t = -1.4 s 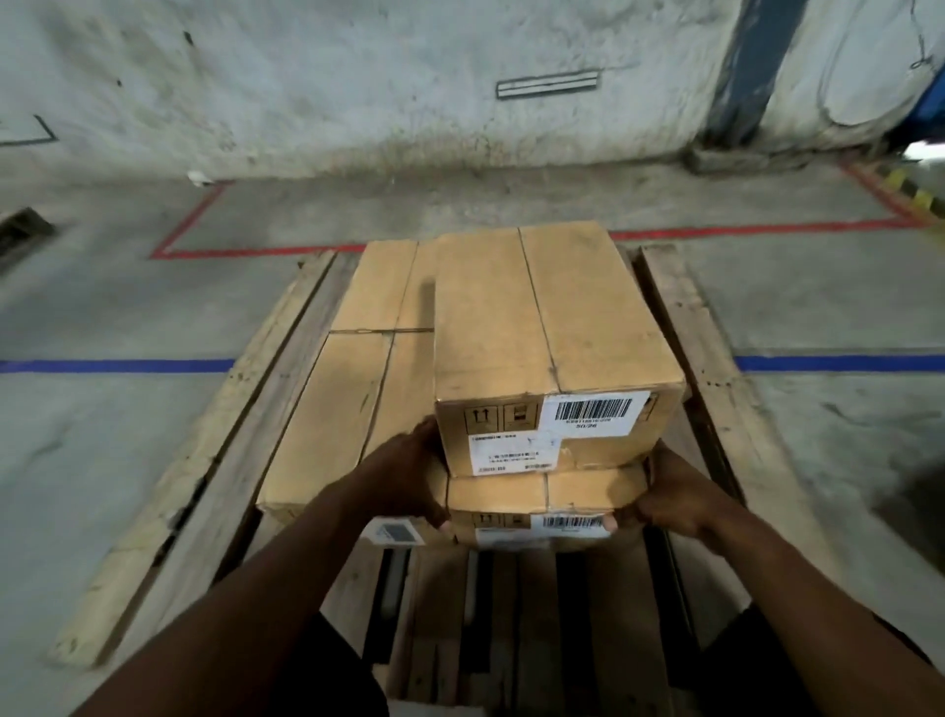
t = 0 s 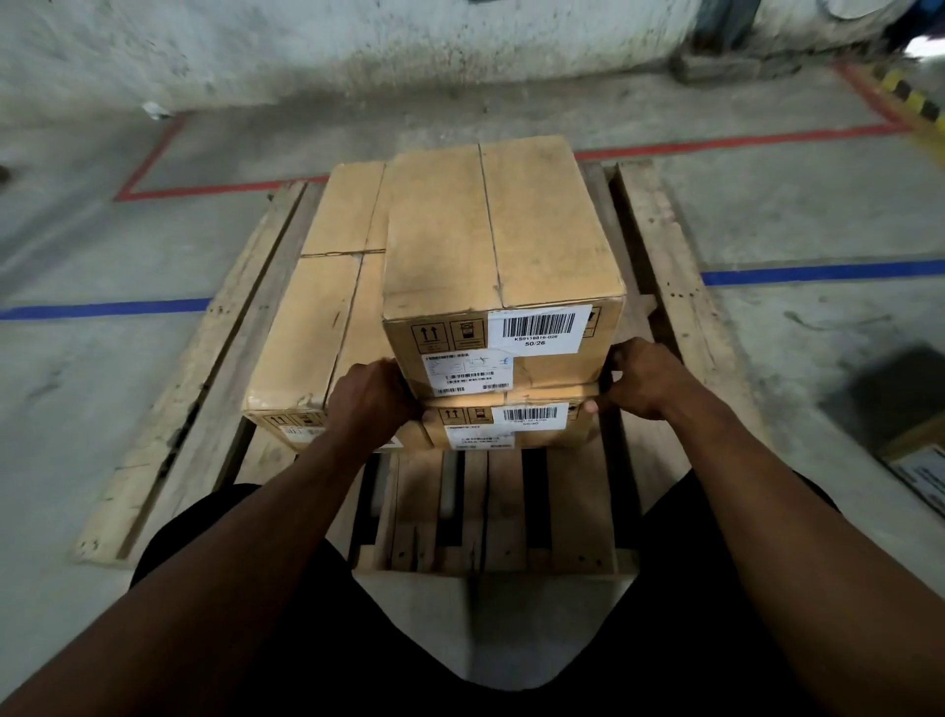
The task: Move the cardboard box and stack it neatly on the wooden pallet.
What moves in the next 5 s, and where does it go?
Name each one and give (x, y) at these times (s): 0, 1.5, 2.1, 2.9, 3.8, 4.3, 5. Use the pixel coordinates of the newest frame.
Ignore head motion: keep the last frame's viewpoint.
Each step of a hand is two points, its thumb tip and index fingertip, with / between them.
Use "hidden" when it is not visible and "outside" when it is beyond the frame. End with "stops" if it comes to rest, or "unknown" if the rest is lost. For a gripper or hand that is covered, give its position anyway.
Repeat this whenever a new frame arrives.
cardboard box with white barcode labels: (499, 259) (526, 265) (519, 262) (489, 265) stops
left hand: (430, 405)/(407, 386) (365, 249)/(417, 306) (388, 258)/(431, 300) (333, 237)/(383, 267) (330, 261)/(317, 241) unknown
right hand: (586, 411)/(598, 365) (598, 302)/(588, 306) (596, 304)/(569, 310) (656, 240)/(596, 274) (659, 314)/(694, 283) unknown

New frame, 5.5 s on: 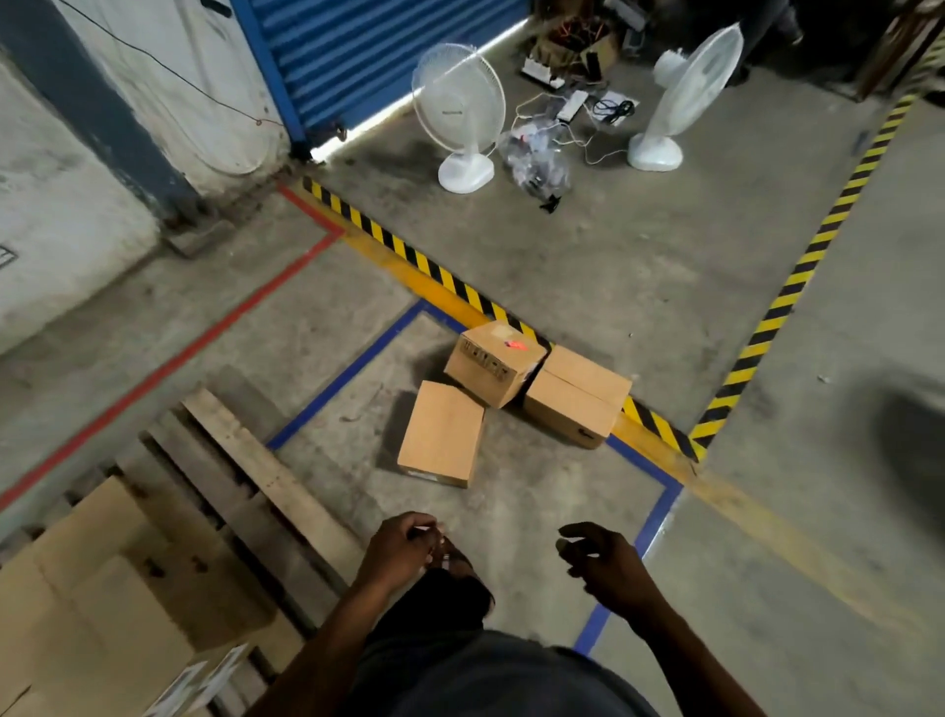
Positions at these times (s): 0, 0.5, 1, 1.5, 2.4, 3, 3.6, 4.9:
cardboard box with clear tape and barcode labels: (442, 433) (442, 433) (442, 433) (449, 440) (437, 412) (408, 431) (404, 444) (447, 423)
left hand: (441, 532)/(439, 529) (427, 418)/(423, 421) (445, 389)/(443, 389) (421, 435)/(410, 446) (411, 354)/(410, 365) (355, 389)/(358, 399) (329, 396)/(339, 405) (389, 394)/(387, 394)
right hand: (558, 544)/(560, 538) (521, 408)/(515, 404) (513, 403)/(507, 402) (451, 438)/(464, 454) (468, 391)/(465, 390) (431, 391)/(457, 401) (450, 378)/(455, 392) (486, 357)/(488, 365)

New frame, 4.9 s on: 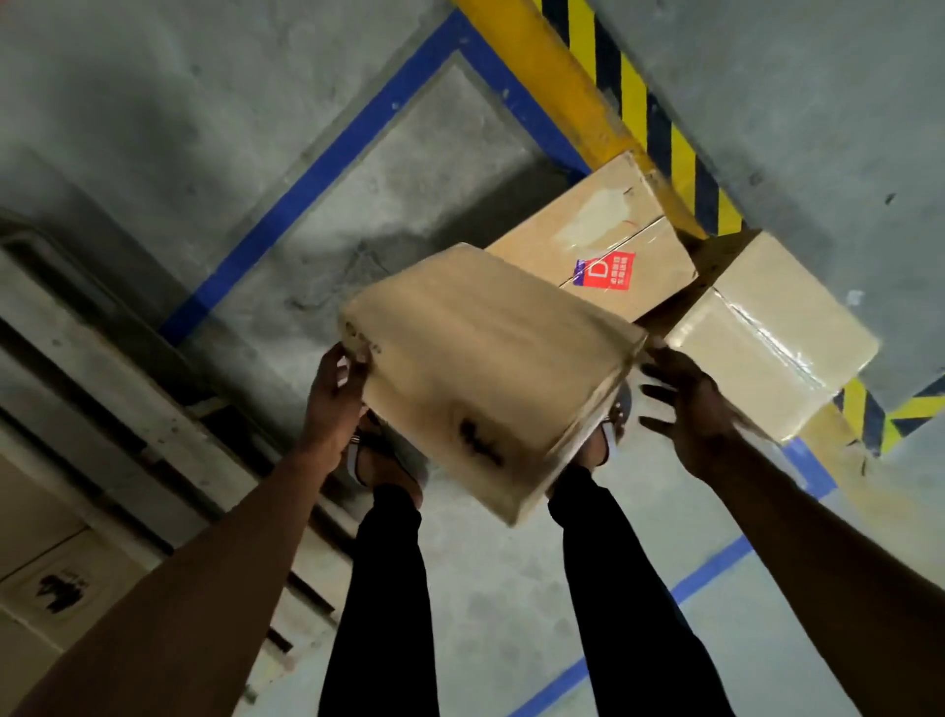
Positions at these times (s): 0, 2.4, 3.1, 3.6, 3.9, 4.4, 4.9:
cardboard box with clear tape and barcode labels: (490, 377) hidden hidden hidden hidden outside outside

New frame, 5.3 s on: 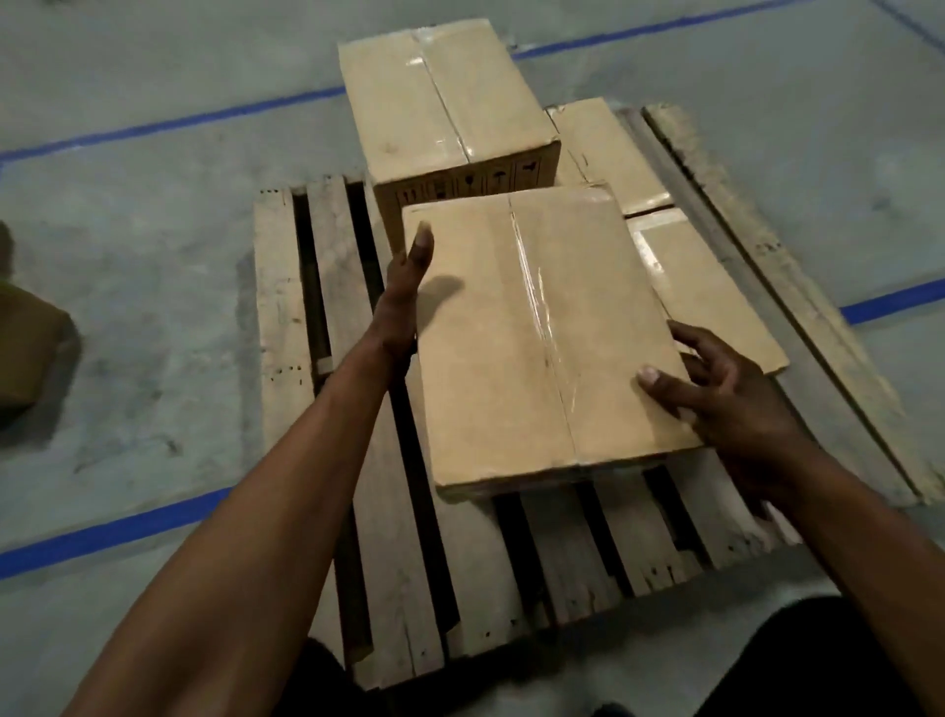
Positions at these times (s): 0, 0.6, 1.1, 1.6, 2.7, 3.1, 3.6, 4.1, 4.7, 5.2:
cardboard box with clear tape and barcode labels: (546, 337) (551, 343) (536, 324) (524, 311) (524, 303) (526, 304) (538, 306) (547, 299) stops
left hand: (432, 232)/(461, 252) (397, 374)/(450, 388) (424, 419)/(474, 400) (481, 494)/(451, 407) (479, 484)/(444, 392) (471, 490)/(427, 385) (373, 150)/(391, 199) (365, 125)/(389, 157) (356, 139)/(391, 190) (374, 147)/(387, 177)
right hand: (642, 374)/(653, 321) (641, 487)/(630, 404) (631, 441)/(631, 412) (637, 445)/(623, 388) (621, 439)/(627, 404) (638, 435)/(629, 403) (591, 128)/(593, 141) (536, 124)/(534, 156) (554, 113)/(549, 149) (562, 113)/(555, 149)

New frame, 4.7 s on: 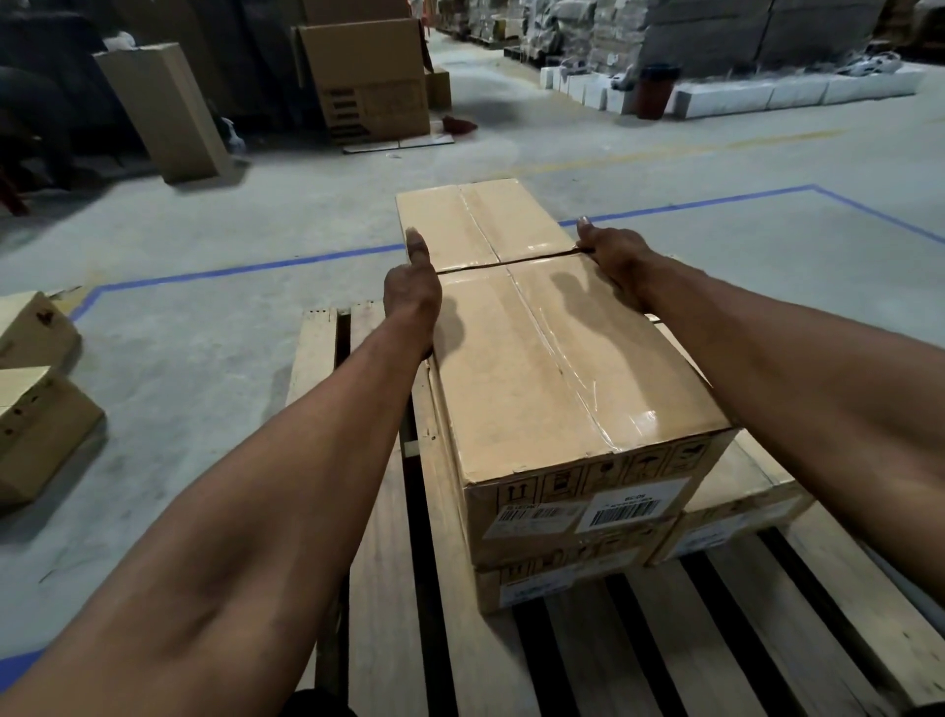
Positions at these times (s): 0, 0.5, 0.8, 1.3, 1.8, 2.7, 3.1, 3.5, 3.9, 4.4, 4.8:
cardboard box with clear tape and barcode labels: (579, 387) (573, 388) (578, 387) (562, 387) (551, 400) (548, 386) stops
left hand: (408, 229)/(433, 277) (422, 238)/(429, 270) (449, 258)/(424, 256) (475, 288)/(450, 284) (526, 336)/(501, 302) (515, 656)/(496, 553) (512, 653)/(493, 552) (515, 711)/(471, 628) unknown
right hand: (577, 219)/(573, 251) (584, 219)/(578, 252) (557, 253)/(571, 238) (533, 299)/(529, 281) (555, 332)/(542, 324) (737, 594)/(694, 513) (719, 603)/(681, 519) (738, 659)/(704, 598) unknown

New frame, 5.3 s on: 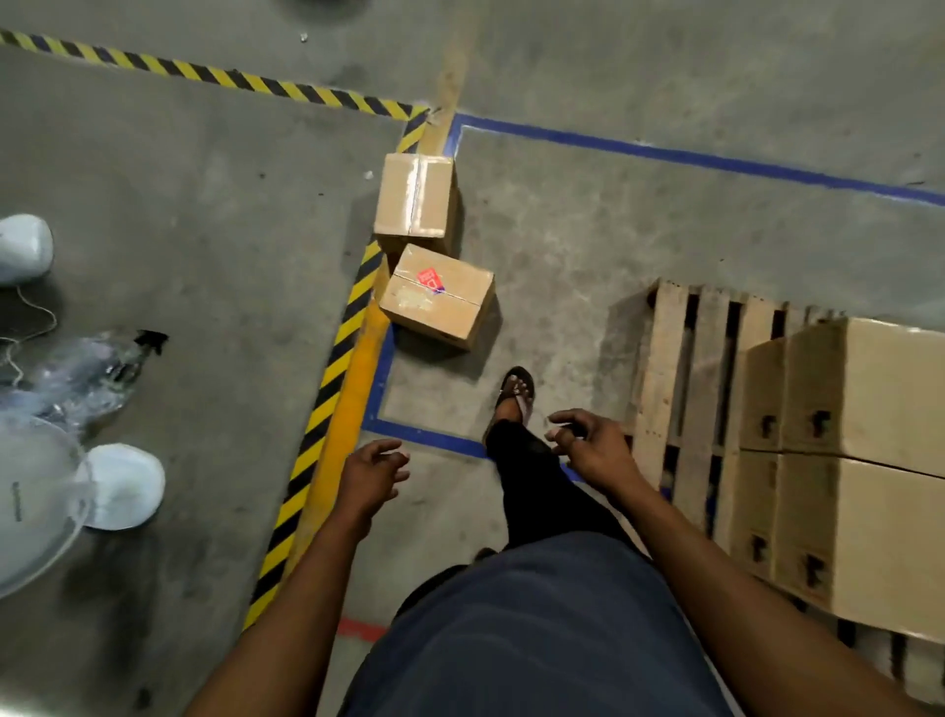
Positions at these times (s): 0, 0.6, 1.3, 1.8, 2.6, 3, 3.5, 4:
cardboard box with red sticker: (437, 296) (437, 296) (449, 294) (430, 322) (458, 325) (449, 341) (439, 340) (437, 350)
left hand: (403, 458)/(405, 449) (413, 356)/(415, 351) (392, 304)/(390, 296) (383, 278)/(367, 290) (395, 297)/(408, 317) (387, 286)/(406, 301) (379, 296)/(382, 317) (379, 300)/(384, 319)
right hand: (559, 437)/(545, 429) (469, 356)/(469, 364) (452, 313)/(459, 324) (456, 296)/(455, 298) (437, 294)/(451, 292) (457, 310)/(494, 319) (453, 314)/(460, 314) (458, 320)/(490, 322)

